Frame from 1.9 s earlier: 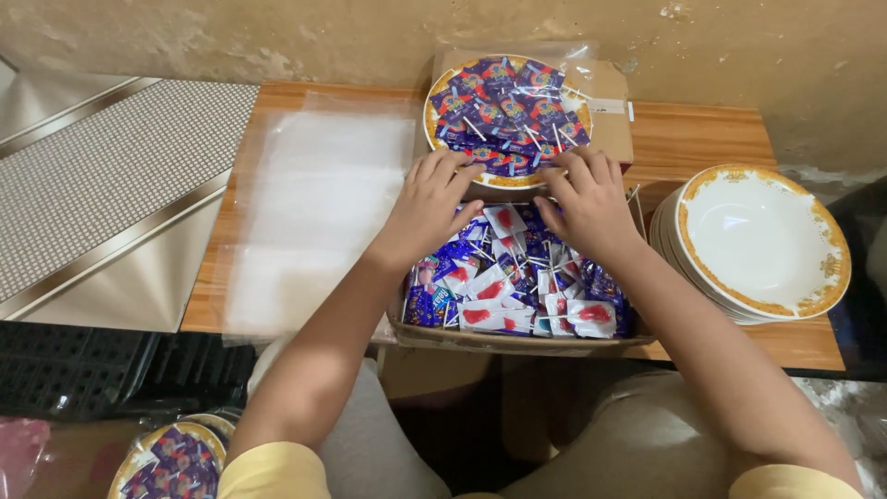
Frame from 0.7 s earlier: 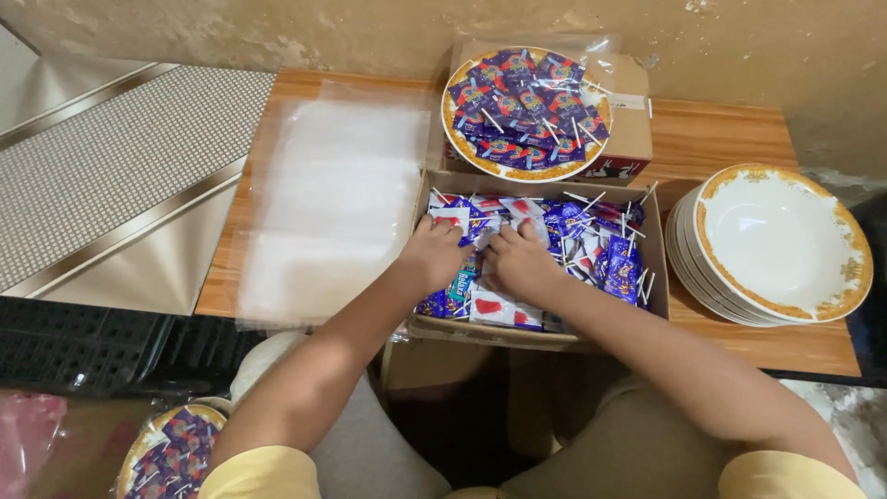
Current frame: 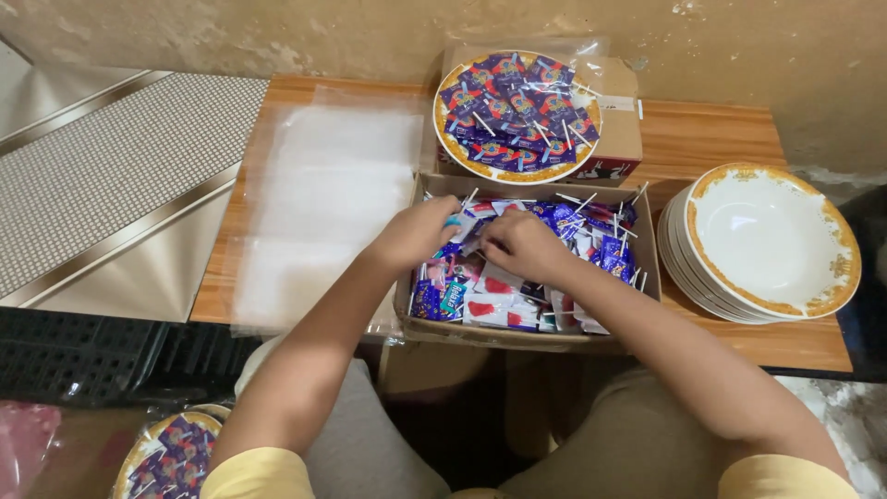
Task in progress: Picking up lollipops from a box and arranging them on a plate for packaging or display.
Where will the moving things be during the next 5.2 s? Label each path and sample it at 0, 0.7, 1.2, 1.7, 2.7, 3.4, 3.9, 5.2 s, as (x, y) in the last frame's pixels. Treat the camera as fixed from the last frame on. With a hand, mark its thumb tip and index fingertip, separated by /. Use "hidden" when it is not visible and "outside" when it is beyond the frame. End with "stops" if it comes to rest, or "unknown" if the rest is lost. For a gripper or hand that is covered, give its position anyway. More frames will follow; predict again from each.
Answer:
blue lollipop in purple wrapper: (453, 222) (449, 215) (450, 187) (469, 165) (473, 155) (473, 154) (473, 154) hidden
lollipop in purple wrapper: hidden hidden hidden hidden hidden (477, 247) (528, 163) (526, 162)
left hand: (454, 230)/(456, 215) (448, 223)/(447, 213) (450, 196)/(455, 179) (452, 167)/(468, 158) (464, 173)/(471, 149) (439, 182)/(451, 161) (459, 191)/(467, 158) (457, 217)/(457, 216)
right hand: (481, 250)/(483, 248) (461, 275)/(454, 261) (451, 273)/(448, 270) (440, 280)/(433, 273) (449, 279)/(440, 277) (481, 263)/(490, 258) (537, 168)/(536, 166) (533, 221)/(539, 215)

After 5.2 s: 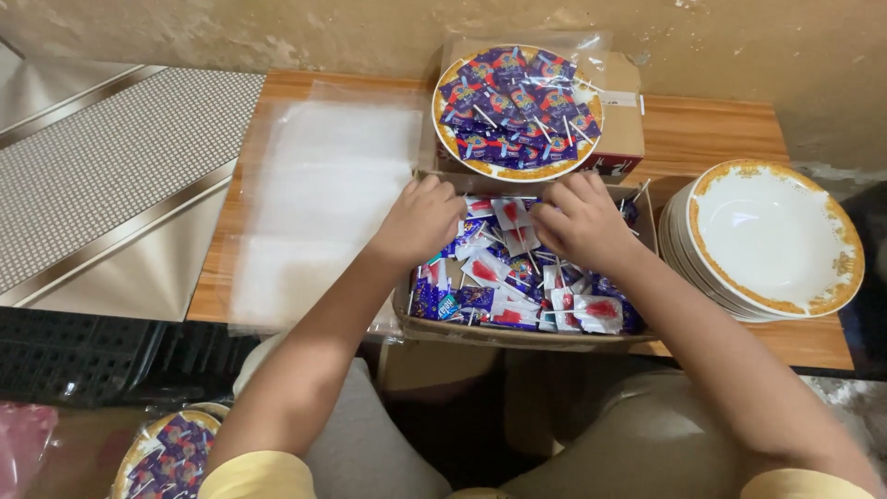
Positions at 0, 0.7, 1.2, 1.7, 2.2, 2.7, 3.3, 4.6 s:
blue lollipop in purple wrapper: hidden hidden hidden hidden (487, 245) (474, 195) (483, 203) (496, 154)
blue lollipop in purple wrapper: hidden hidden hidden hidden (502, 271) (539, 201) (591, 146) (538, 157)
left hand: (457, 215)/(457, 214) (456, 277)/(452, 273) (459, 238)/(460, 232) (443, 244)/(445, 237) (491, 268)/(485, 234) (488, 208)/(486, 189) (483, 207)/(486, 194) (480, 157)/(494, 154)
right hand: (533, 219)/(540, 213) (498, 319)/(469, 296) (520, 250)/(519, 197) (480, 294)/(466, 284) (499, 256)/(487, 229) (512, 218)/(517, 211) (596, 159)/(606, 144) (542, 173)/(548, 158)

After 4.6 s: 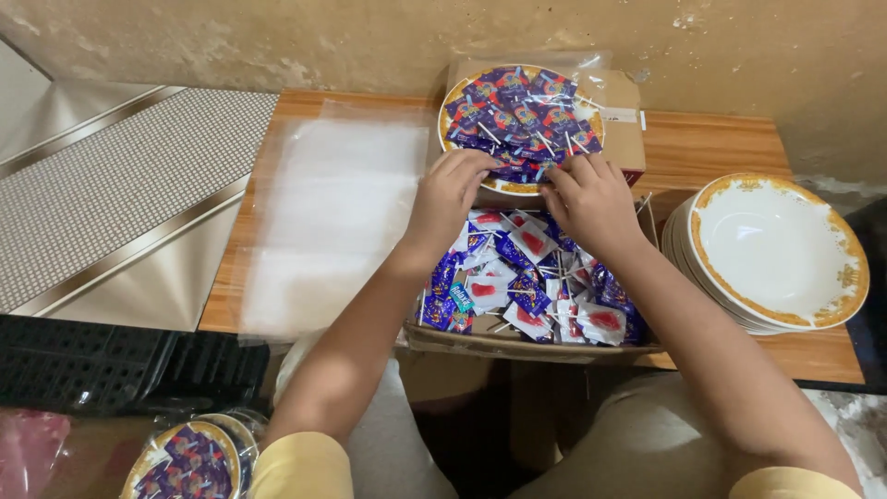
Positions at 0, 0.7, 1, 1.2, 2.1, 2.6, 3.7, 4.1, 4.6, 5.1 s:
gold-rimmed plate of lollipops: (521, 129) (524, 129) (522, 128) (517, 132) (543, 116) (551, 104) (564, 127) stops
clear plastic bag: (525, 114) (526, 115) (523, 114) (514, 118) (532, 117) (535, 141) (535, 178) (543, 184) (534, 190) (535, 209)
left hand: (484, 172)/(498, 169) (445, 152)/(422, 120) (445, 156)/(428, 122) (441, 154)/(423, 131) (461, 169)/(466, 160) (498, 197)/(506, 194) (456, 230)/(442, 205) (467, 202)/(458, 198) (453, 235)/(457, 228) (448, 227)/(453, 234)
right hand: (545, 187)/(551, 173) (583, 165)/(581, 162) (572, 169)/(566, 167) (561, 179)/(568, 161) (569, 162)/(589, 153) (570, 149)/(595, 137) (510, 238)/(523, 187) (618, 185)/(633, 152) (619, 228)/(615, 233) (628, 214)/(629, 235)

